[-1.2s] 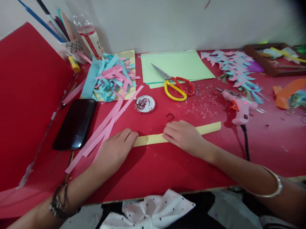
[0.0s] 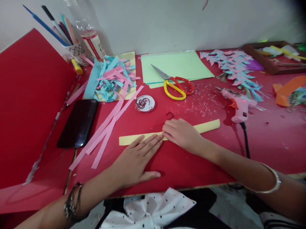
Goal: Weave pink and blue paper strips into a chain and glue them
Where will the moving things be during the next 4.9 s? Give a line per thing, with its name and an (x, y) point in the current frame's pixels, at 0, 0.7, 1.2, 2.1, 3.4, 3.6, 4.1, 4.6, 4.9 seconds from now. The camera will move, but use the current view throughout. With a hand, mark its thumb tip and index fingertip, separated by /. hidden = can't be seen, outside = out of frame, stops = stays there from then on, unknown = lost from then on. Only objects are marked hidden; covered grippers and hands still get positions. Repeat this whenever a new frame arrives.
yellow paper strip: (165, 135) (168, 135) (169, 135) (171, 132) (166, 129) (167, 124) (164, 131) (163, 137) (162, 140)
left hand: (162, 175)/(164, 143) (145, 173)/(151, 142) (144, 171)/(151, 141) (145, 173)/(153, 144) (154, 131)/(152, 131) (160, 126)/(159, 124) (133, 125)/(132, 131) (152, 134)/(148, 126) (160, 135)/(151, 142)
right hand: (163, 133)/(166, 134) (171, 136)/(174, 133) (194, 130)/(199, 133) (164, 166)/(158, 140) (175, 128)/(172, 129) (172, 122)/(172, 125) (179, 126)/(188, 134) (172, 132)/(173, 136) (168, 132)/(170, 137)

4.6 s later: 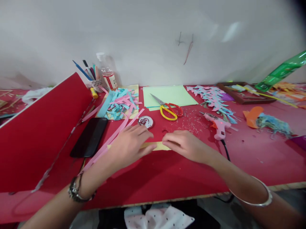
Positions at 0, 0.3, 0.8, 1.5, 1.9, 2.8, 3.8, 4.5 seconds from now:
yellow paper strip: (159, 146) (159, 148) (157, 147) (159, 150) (155, 145) (167, 144) (174, 140) (161, 153)
left hand: (151, 143)/(149, 138) (158, 144)/(151, 150) (134, 146)/(127, 153) (152, 146)/(149, 150) (115, 142)/(112, 147) (128, 129)/(125, 114) (117, 141)/(121, 141) (161, 149)/(152, 155)
right hand: (166, 142)/(167, 147) (163, 142)/(165, 147) (192, 139)/(193, 145) (157, 147)/(163, 153) (184, 143)/(194, 149) (176, 144)/(177, 150) (187, 139)/(184, 143) (166, 147)/(170, 154)

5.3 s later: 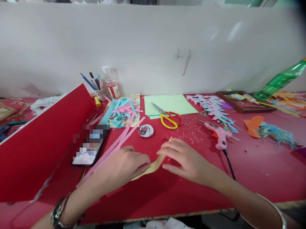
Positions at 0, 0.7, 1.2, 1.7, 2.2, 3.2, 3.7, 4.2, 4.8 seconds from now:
yellow paper strip: (153, 167) (157, 167) (173, 154) (165, 157) (165, 157) (166, 147) (152, 171) (156, 172) (163, 163)
left hand: (146, 165)/(142, 169) (152, 158)/(148, 163) (116, 150)/(114, 157) (154, 159)/(149, 163) (143, 156)/(140, 165) (123, 156)/(128, 149) (149, 131)/(146, 138) unknown
right hand: (165, 163)/(160, 156) (155, 162)/(162, 167) (186, 152)/(193, 159) (175, 156)/(174, 161) (182, 151)/(186, 158) (176, 152)/(183, 162) (156, 143)/(158, 144) (151, 125)/(158, 123) (151, 116)/(155, 123)

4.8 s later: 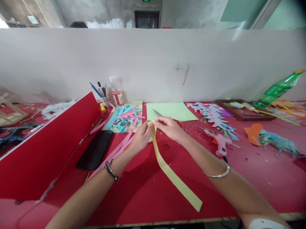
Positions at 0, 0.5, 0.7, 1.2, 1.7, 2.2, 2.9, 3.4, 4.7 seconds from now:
yellow paper strip: (164, 166) (160, 168) (159, 166) (163, 153) (143, 153) (152, 148) (150, 144) (154, 142) (154, 128)
left hand: (153, 124)/(156, 129) (153, 114)/(152, 123) (153, 114)/(152, 123) (156, 117)/(156, 123) (154, 117)/(153, 123) (154, 115)/(154, 123) (156, 117)/(157, 126) (153, 115)/(154, 125) (154, 116)/(154, 124)
right hand: (153, 122)/(157, 128) (154, 116)/(158, 123) (154, 117)/(158, 124) (160, 112)/(161, 119) (153, 117)/(155, 124) (158, 112)/(159, 122) (160, 114)/(162, 122) stops

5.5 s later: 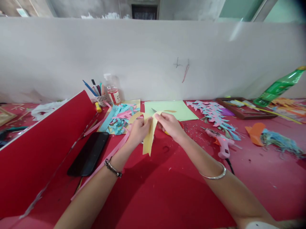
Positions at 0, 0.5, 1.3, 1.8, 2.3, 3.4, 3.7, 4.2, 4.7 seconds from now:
yellow paper strip: (149, 132) (147, 122) (145, 113) (145, 111) (144, 108) (152, 112) (166, 130) (144, 157) (174, 152)
yellow paper strip: hidden hidden hidden hidden (162, 110) (167, 99) (153, 116) stops
left hand: (152, 118)/(148, 129) (153, 118)/(151, 129) (149, 115)/(148, 126) (149, 116)/(149, 126) (154, 118)/(152, 124) (150, 112)/(150, 126) (160, 129)/(154, 142) (130, 150)/(129, 154) (80, 165)/(77, 149)
right hand: (156, 115)/(160, 124) (159, 112)/(163, 122) (157, 115)/(160, 124) (156, 116)/(160, 124) (160, 111)/(163, 120) (168, 100)/(167, 101) (171, 112)/(165, 104) (153, 156)/(152, 157) (170, 151)/(171, 153)

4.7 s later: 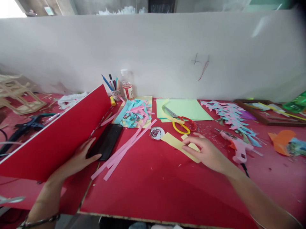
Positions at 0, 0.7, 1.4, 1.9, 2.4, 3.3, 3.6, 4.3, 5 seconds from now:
yellow paper strip: (186, 148) (185, 163) (194, 145) (199, 178) (197, 179) (188, 177) stops
left hand: (98, 150)/(96, 136) (97, 146)/(95, 137) (108, 148)/(102, 134) (157, 180)/(157, 181) (157, 183)/(158, 184) (151, 175)/(152, 178) (153, 176)/(153, 178) (148, 174)/(152, 171) (172, 209)/(164, 181)
right hand: (182, 147)/(183, 149) (177, 156)/(177, 159) (191, 143)/(190, 144) (174, 181)/(172, 182) (168, 187)/(163, 183) (168, 177)/(173, 180) (168, 177)/(172, 180) (168, 175)/(173, 180) (175, 177)/(180, 179)

